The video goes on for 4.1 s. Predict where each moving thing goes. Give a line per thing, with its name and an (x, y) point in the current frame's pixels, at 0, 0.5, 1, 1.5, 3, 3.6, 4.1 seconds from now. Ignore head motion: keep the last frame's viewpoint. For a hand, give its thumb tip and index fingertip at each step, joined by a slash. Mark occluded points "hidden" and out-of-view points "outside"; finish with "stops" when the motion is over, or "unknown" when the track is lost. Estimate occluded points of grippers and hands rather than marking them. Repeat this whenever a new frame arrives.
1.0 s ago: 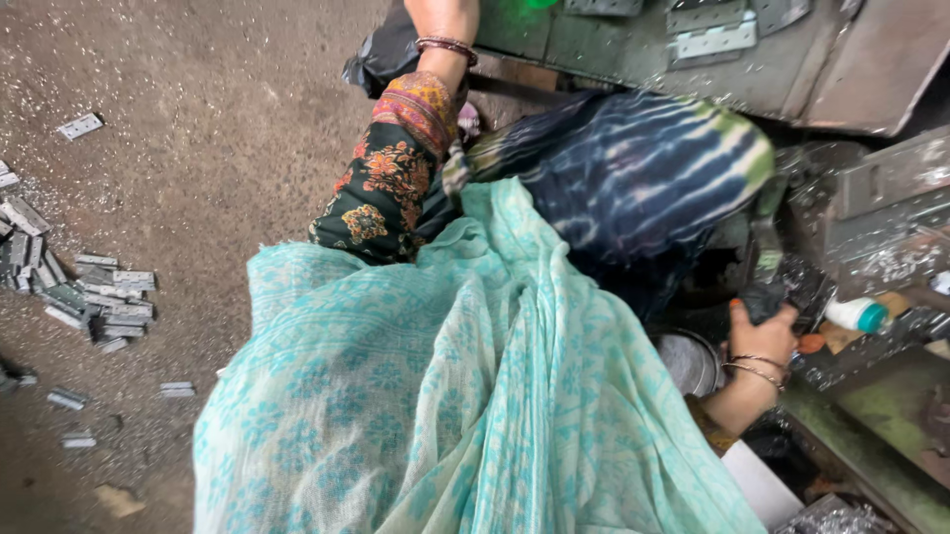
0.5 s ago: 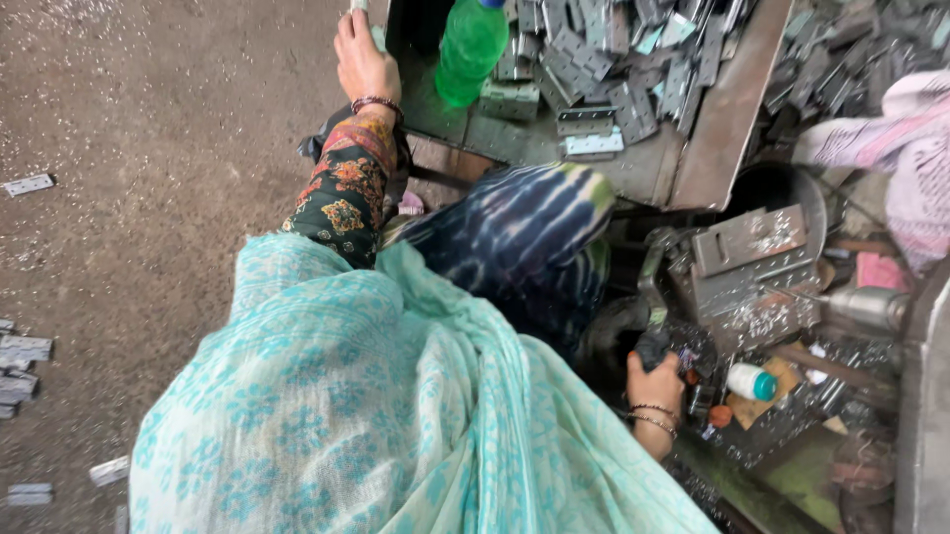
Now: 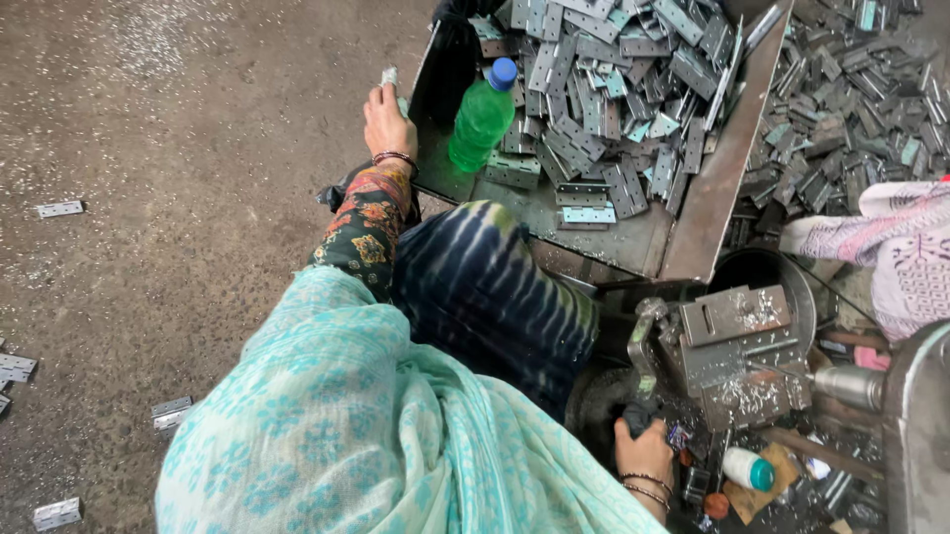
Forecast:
left hand: (397, 109)/(392, 85) (394, 105)/(391, 82) (400, 110)/(395, 83) (420, 130)/(412, 103) (430, 152)/(424, 125) (438, 196)/(431, 171) (423, 270)/(442, 241)
right hand: (619, 420)/(653, 424) (622, 418)/(661, 424) (629, 405)/(667, 414) (637, 412)/(672, 421) (647, 419)/(679, 429) (598, 358)/(632, 335) (511, 311)/(526, 282)

